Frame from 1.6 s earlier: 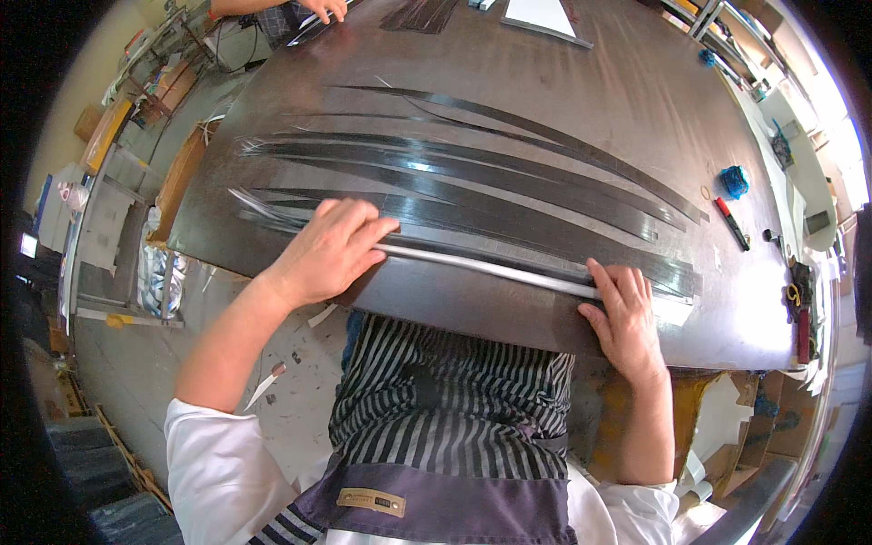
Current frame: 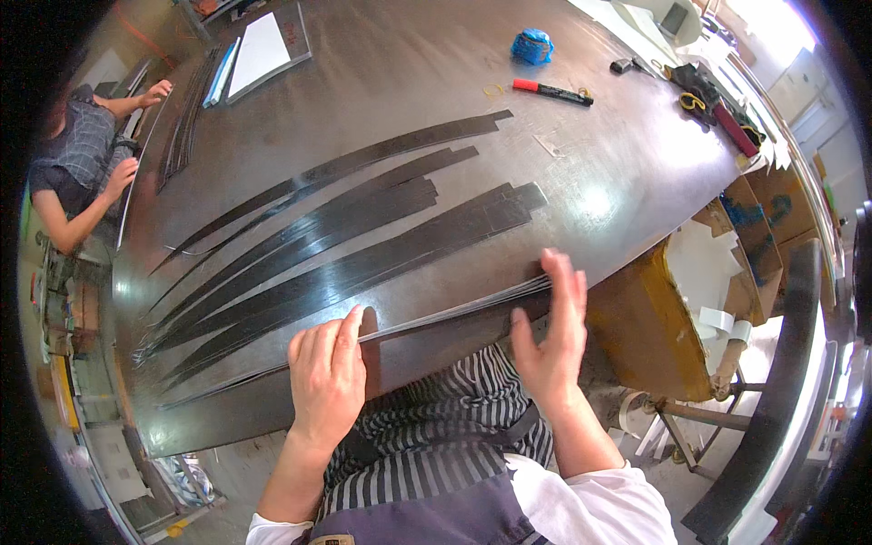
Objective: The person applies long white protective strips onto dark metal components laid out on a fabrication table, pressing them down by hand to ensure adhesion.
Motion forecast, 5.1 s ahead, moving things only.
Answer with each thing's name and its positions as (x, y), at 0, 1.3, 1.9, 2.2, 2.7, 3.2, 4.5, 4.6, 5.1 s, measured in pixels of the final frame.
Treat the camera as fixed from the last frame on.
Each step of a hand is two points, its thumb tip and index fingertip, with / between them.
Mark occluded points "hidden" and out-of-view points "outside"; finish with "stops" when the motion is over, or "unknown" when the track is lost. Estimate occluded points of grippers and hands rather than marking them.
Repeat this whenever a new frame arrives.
layered black strip with white stripe: (388, 331) (278, 351) (235, 241) (254, 161) (281, 149) (282, 139) stops
left hand: (355, 348)/(357, 309) (395, 343)/(381, 303) (176, 300)/(170, 279) (196, 210)/(190, 197) (212, 198)/(211, 179) (200, 416)/(194, 404) outside outside unknown
right hand: (521, 316)/(563, 254) (463, 319)/(428, 287) (434, 149)/(408, 126) (412, 93)/(396, 81) (435, 93)/(418, 81) (551, 206)/(553, 187) (549, 206)/(555, 189) (555, 223)/(552, 196) unknown

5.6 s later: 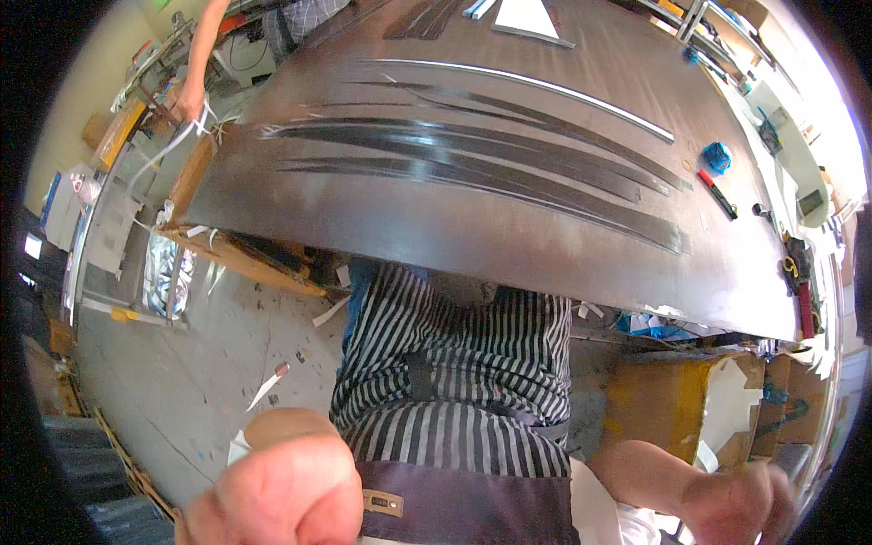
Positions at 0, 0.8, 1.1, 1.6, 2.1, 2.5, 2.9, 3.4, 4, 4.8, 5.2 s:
wide tapered black strip: (484, 187) (484, 187) (484, 187) (512, 218) (517, 216) (513, 212) (490, 227) (439, 280) (457, 307) stops
narrow white-backed black strip: hidden hidden hidden hidden hidden hidden hidden hidden hidden (495, 175) (536, 226)
left hand: outside (465, 332)/(492, 336) (442, 275)/(464, 261) (468, 220)/(474, 189) (489, 229)/(490, 190) (485, 226)/(487, 169) (426, 173)/(449, 134) (375, 249)/(366, 209) (427, 234)/(434, 210) (459, 280)/(492, 255) (415, 196)/(426, 176)

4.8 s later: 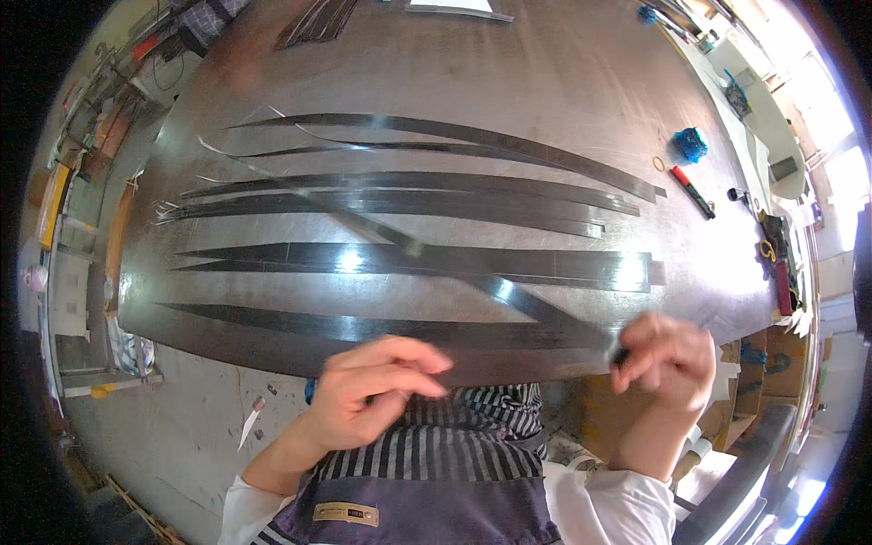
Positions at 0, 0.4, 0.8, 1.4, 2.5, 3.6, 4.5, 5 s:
narrow white-backed black strip: (429, 256) (451, 353) (468, 353) (445, 327) (439, 350) (371, 335) (332, 294) (323, 296)
left hand: (403, 390)/(435, 367) (329, 325)/(338, 284) (284, 317)/(301, 291) (293, 324)/(295, 317) (301, 325)/(300, 326) (338, 333)/(327, 330) (249, 306)/(240, 302) (208, 303)/(202, 305)
right hand: (632, 370)/(622, 369) (660, 407)/(645, 398) (669, 341)/(669, 328) (636, 336)/(636, 329) (628, 338)/(638, 335) (637, 336)/(647, 334) (420, 354)/(407, 327) (427, 348)/(413, 323)

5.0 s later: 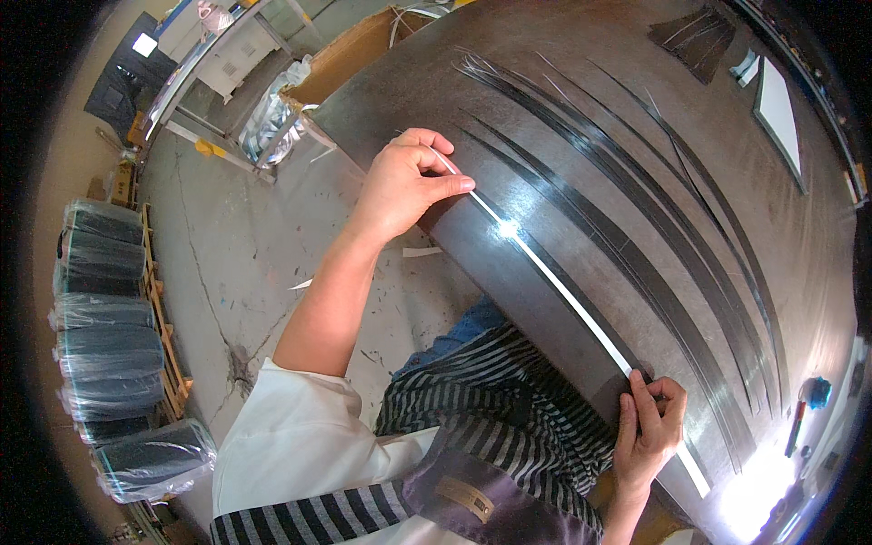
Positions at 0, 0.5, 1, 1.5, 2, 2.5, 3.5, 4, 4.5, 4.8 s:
narrow white-backed black strip: (542, 267) (539, 262) (543, 260) (616, 363) stops
wide tapered black strip: (613, 245) (613, 245) (613, 245) (613, 245) (613, 245) (613, 245) (618, 280) (643, 303) (646, 299) (670, 326)
left hand: (467, 188)/(456, 182) (438, 158)/(398, 105) (395, 128)/(403, 112) (452, 203)/(462, 188) (555, 282)/(549, 276) (603, 322)/(604, 318) (637, 324)/(657, 303) (637, 330)/(656, 302) (641, 328)/(652, 303) (660, 342)/(692, 316)
right hand: (625, 399)/(638, 375) (628, 398)/(637, 376) (624, 391)/(635, 371) (646, 392)/(665, 362) (723, 476)/(727, 462) (741, 457)/(750, 448) (740, 460)/(746, 457) (763, 480)/(770, 476) (765, 475)/(772, 473) (770, 487)/(781, 485)

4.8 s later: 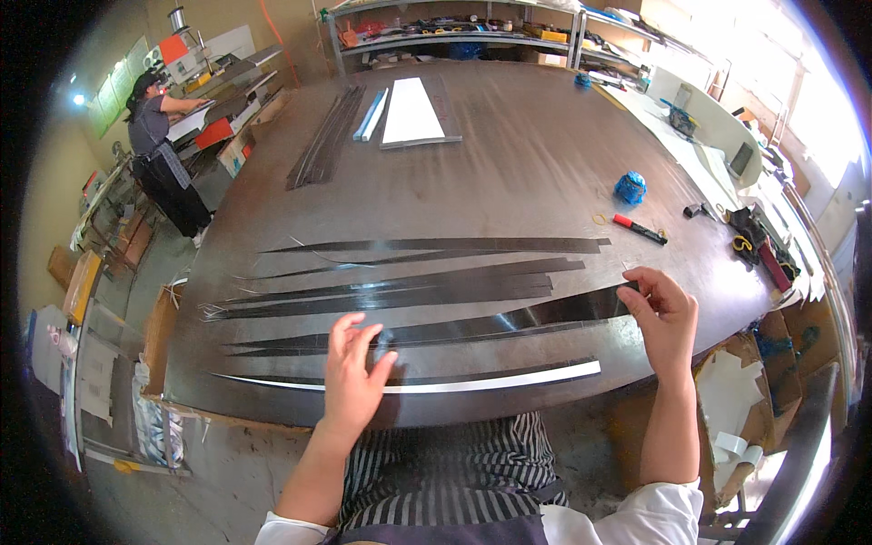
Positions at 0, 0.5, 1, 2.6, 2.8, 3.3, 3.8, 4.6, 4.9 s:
wide tapered black strip: (456, 330) (440, 330) (438, 330) (395, 391) (397, 396) (419, 400) stops
narrow white-backed black strip: hidden hidden hidden hidden hidden hidden (421, 283) (462, 417) (462, 375)
left hand: (394, 359)/(384, 328) (543, 359)/(548, 326) (535, 360)/(544, 341) (276, 377)/(264, 359) (289, 381)/(236, 370) (321, 393)/(315, 382) (321, 381)/(315, 373) (438, 427)/(443, 368) (315, 374)/(331, 360)
right hand: (617, 295)/(627, 279) (547, 355)/(550, 324) (537, 371)/(549, 323) (618, 357)/(642, 325) (590, 366)/(609, 343) (583, 366)/(588, 356) (586, 268)/(591, 265) (617, 417)/(615, 399) (644, 361)/(640, 353)

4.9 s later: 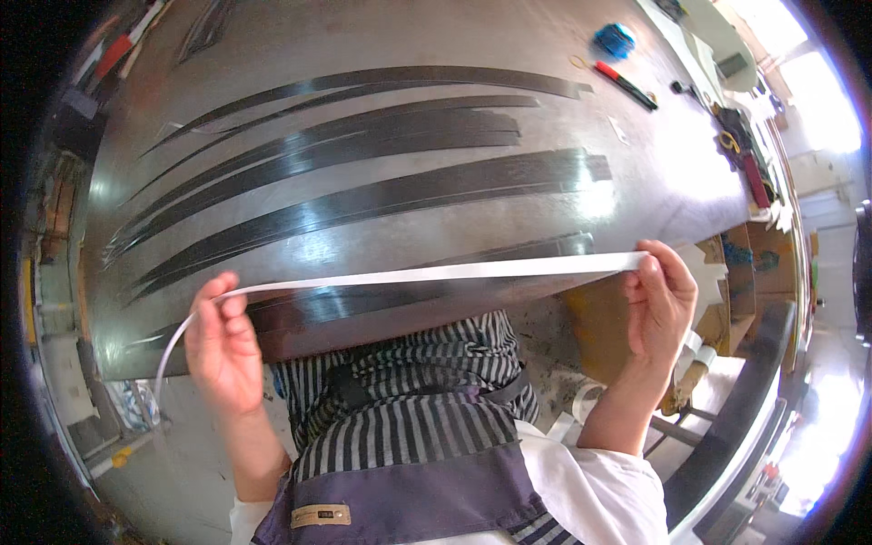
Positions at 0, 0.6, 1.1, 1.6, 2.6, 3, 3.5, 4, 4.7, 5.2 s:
narrow white-backed black strip: (395, 277) (394, 292) (396, 297) (330, 307) (287, 317) (270, 319) (232, 324) (229, 324) (241, 314) (279, 311)
left hand: (201, 309)/(217, 280) (232, 322)/(231, 321) (233, 324)/(232, 325) (249, 323)/(240, 319) (267, 323)/(253, 321) (246, 325)/(234, 321) (174, 337)/(169, 335) (177, 335)/(170, 338) (134, 336)/(121, 332) (203, 327)/(196, 321)
right hand: (646, 258)/(640, 247) (596, 252)/(603, 244) (594, 253)/(605, 249) (600, 250)/(609, 244) (563, 245)/(569, 226) (363, 331)/(338, 306) (376, 318)/(358, 298) (380, 315)/(360, 295) (377, 311)/(358, 293) (396, 304)/(389, 294)

